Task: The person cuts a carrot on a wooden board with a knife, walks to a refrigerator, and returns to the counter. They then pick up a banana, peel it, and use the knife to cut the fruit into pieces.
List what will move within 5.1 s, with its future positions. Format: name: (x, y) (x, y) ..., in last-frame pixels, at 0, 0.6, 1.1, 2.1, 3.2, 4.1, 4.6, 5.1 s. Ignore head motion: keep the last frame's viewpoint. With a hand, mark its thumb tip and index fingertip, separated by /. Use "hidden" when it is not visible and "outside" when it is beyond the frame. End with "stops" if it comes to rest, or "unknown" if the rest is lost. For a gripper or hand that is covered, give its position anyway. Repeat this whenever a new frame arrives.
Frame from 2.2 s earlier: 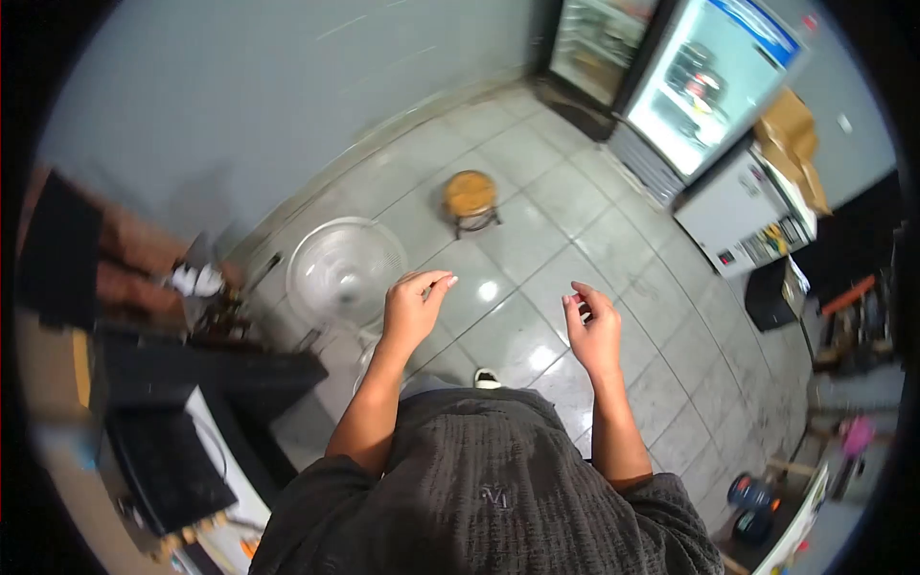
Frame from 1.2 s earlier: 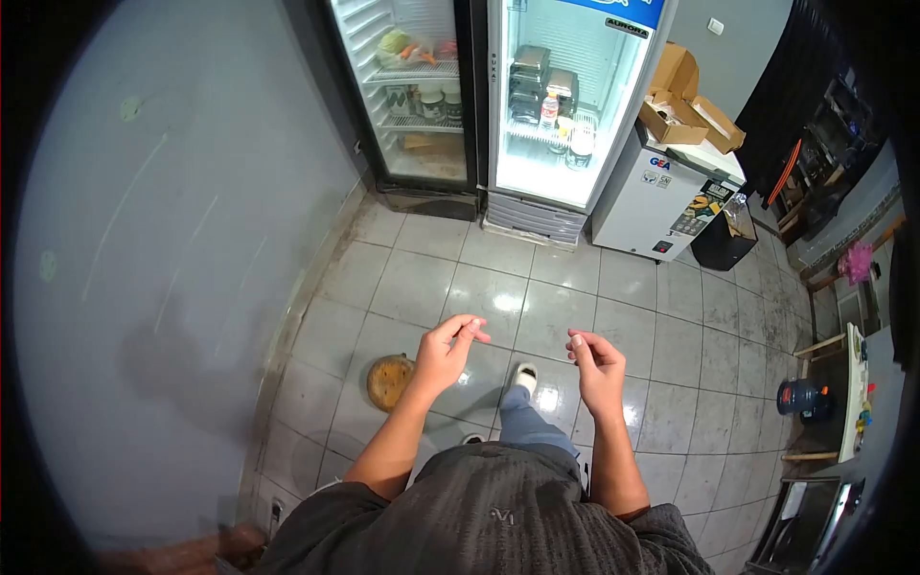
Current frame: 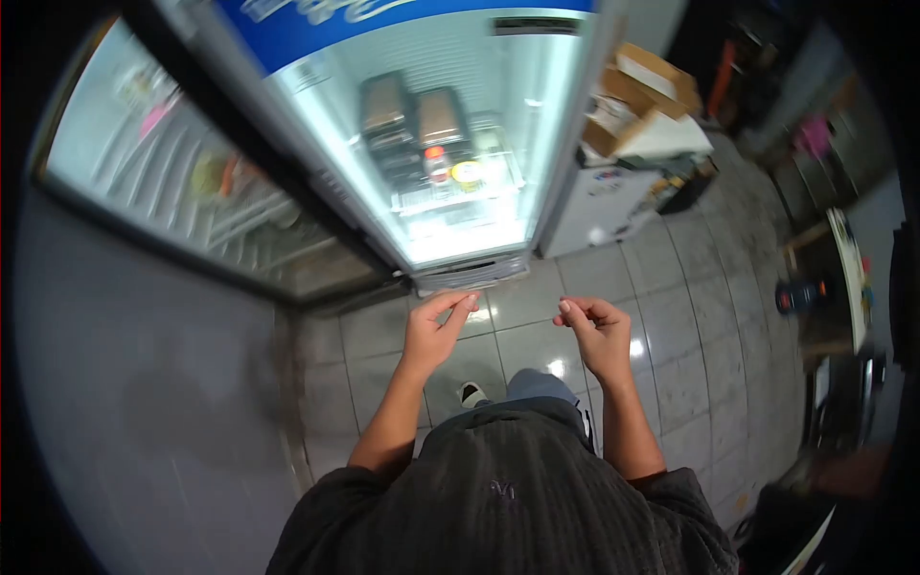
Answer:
left hand: (469, 299)/(473, 293) (341, 421)/(330, 412) (484, 530)/(465, 538) outside outside outside outside outside
right hand: (566, 300)/(558, 304) (343, 299)/(350, 300) (408, 458)/(413, 452) (399, 515)/(400, 510) (305, 535)/(301, 529) (318, 557)/(318, 556) (320, 551)/(310, 549) (310, 552)/(311, 548)

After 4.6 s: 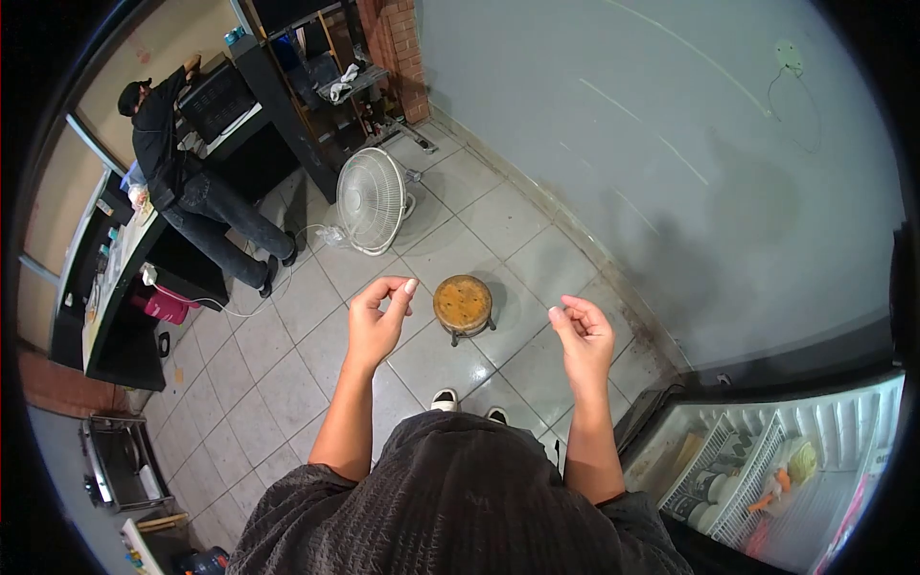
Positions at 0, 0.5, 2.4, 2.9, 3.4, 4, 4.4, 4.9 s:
left hand: (411, 284)/(413, 286) (417, 270)/(418, 274) (403, 289)/(403, 294) (386, 300)/(387, 305) (395, 296)/(396, 300) (387, 290)/(389, 294) (378, 292)/(378, 297) (387, 301)/(389, 304)

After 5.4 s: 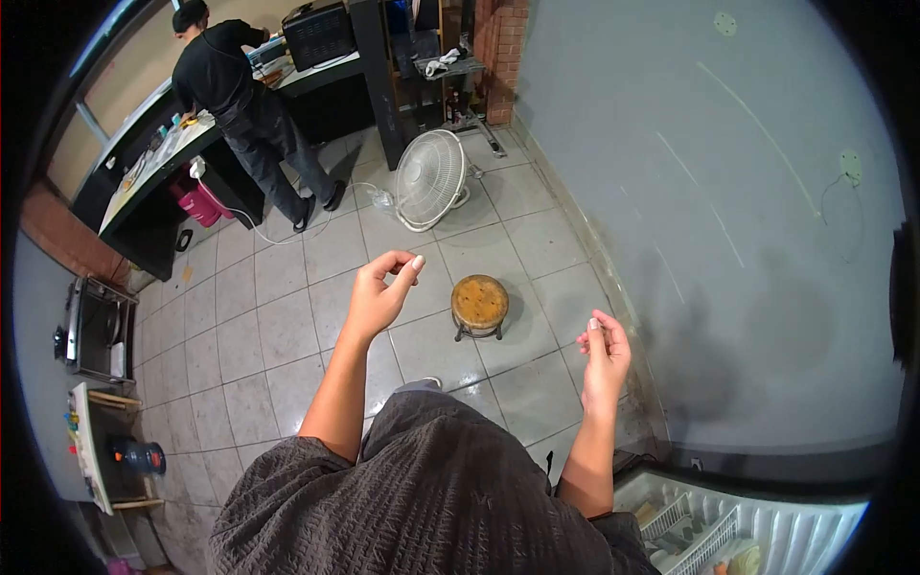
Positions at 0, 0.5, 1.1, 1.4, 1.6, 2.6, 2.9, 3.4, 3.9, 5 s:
left hand: (419, 263)/(418, 268) (411, 262)/(410, 267) (395, 254)/(394, 263) (395, 253)/(394, 259) (403, 247)/(402, 255) (422, 227)/(419, 237) (406, 237)/(404, 245) unknown
right hand: (592, 322)/(592, 312) (578, 316)/(577, 307) (563, 299)/(563, 295) (556, 301)/(562, 301) (564, 300)/(562, 299) (577, 300)/(576, 296) (562, 300)/(567, 298) (551, 309)/(545, 306) (453, 240)/(454, 239) (331, 89)/(334, 91)

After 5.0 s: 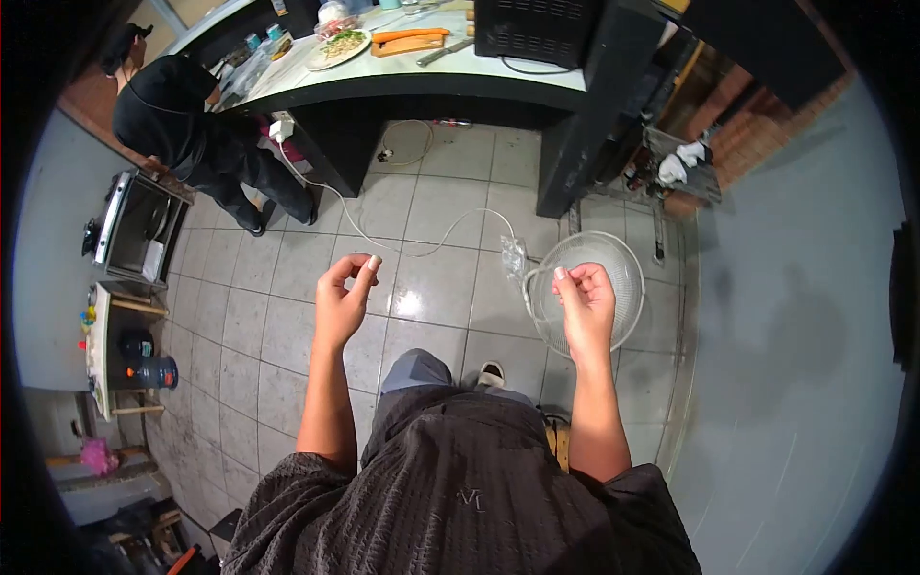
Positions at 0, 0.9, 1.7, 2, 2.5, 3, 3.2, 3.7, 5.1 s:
spotted ripe banana: (282, 47) (282, 47) (283, 47) (285, 48) (280, 31) outside outside (367, 23) (322, 23)
left hand: (375, 261)/(377, 266) (318, 64)/(318, 69) (277, 56)/(274, 58) (282, 57)/(279, 60) (267, 40)/(274, 43) (349, 13)/(362, 18) (369, 7)/(382, 12) (366, 29)/(368, 34) (318, 28)/(327, 31)
right hand: (558, 272)/(561, 274) (415, 51)/(417, 54) (388, 18)/(389, 20) (381, 20)/(382, 22) (389, 20)/(390, 22) outside outside (434, 36)/(442, 28) (359, 26)/(359, 21)

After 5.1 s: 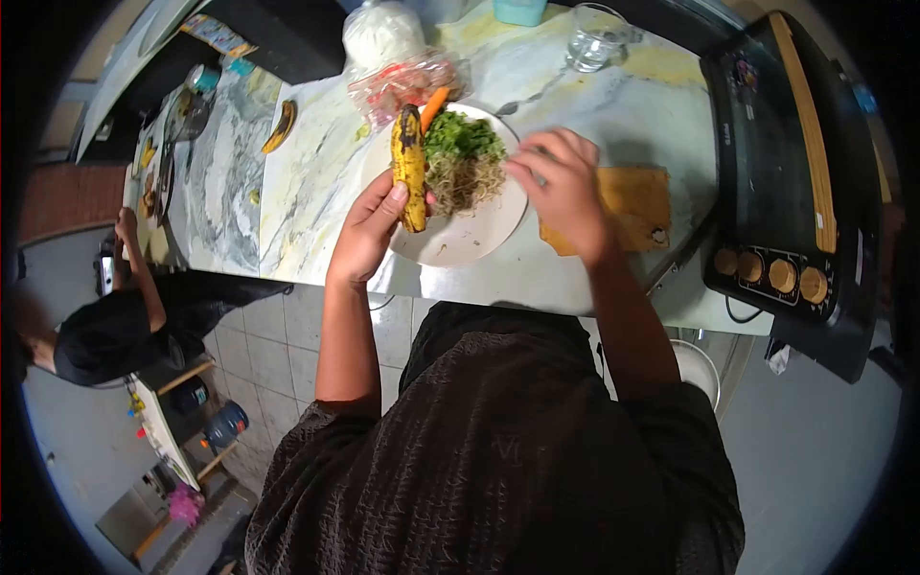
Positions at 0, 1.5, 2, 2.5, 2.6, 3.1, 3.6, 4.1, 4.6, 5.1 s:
spotted ripe banana: (410, 167) (594, 187) (608, 202) (606, 200) (612, 199) (591, 197) (590, 204) (612, 227) (575, 198) (560, 208)
large kitchen knife: (676, 260) (682, 269) (693, 200) (684, 192) (689, 190) (672, 173) (673, 178) (684, 180) (704, 185) (683, 203)
left hand: (400, 186)/(422, 174) (592, 186)/(608, 185) (616, 216)/(605, 177) (577, 212)/(557, 166) (548, 200)/(548, 186) (567, 213)/(559, 213) (584, 231)/(579, 224) (598, 245)/(624, 215) (581, 231)/(580, 190) (551, 178)/(576, 176)
right hand: (516, 169)/(515, 150) (663, 295)/(689, 286) (651, 250)/(642, 257) (632, 235)/(625, 233) (635, 233)/(630, 230) (617, 230)/(618, 216) (617, 237)/(618, 222) (626, 242)/(631, 229) (696, 247)/(670, 226) (678, 242)/(666, 234)

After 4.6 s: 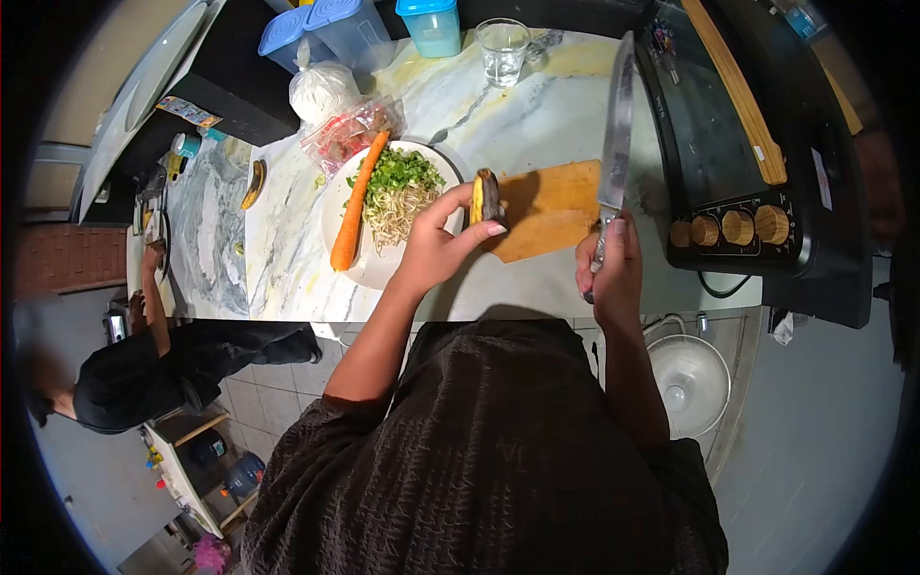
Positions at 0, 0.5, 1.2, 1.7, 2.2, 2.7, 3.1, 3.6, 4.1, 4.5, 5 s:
spotted ripe banana: (486, 201) (473, 213) (495, 227) (497, 227) (500, 218) (497, 217) (497, 221) (498, 226) (495, 229) (503, 230) (510, 227)
large kitchen knife: (614, 155) (598, 180) (536, 165) (498, 172) (494, 160) (486, 164) (485, 168) (474, 172) (466, 170) (466, 164) (476, 159)
left hand: (498, 230)/(489, 193) (454, 187)/(486, 181) (497, 246)/(501, 206) (496, 242)/(497, 206) (495, 235)/(496, 201) (495, 236)/(497, 202) (496, 242)/(496, 209) (498, 242)/(499, 209) (493, 243)/(494, 214) (504, 248)/(501, 205) (506, 242)/(507, 204)
right hand: (618, 218)/(592, 206) (601, 220)/(590, 215) (567, 219)/(539, 216) (559, 232)/(537, 258) (551, 233)/(522, 224) (545, 243)/(523, 217) (545, 253)/(523, 226) (543, 263)/(529, 223) (538, 264)/(527, 219) (537, 261)/(528, 217) (545, 255)/(532, 212)

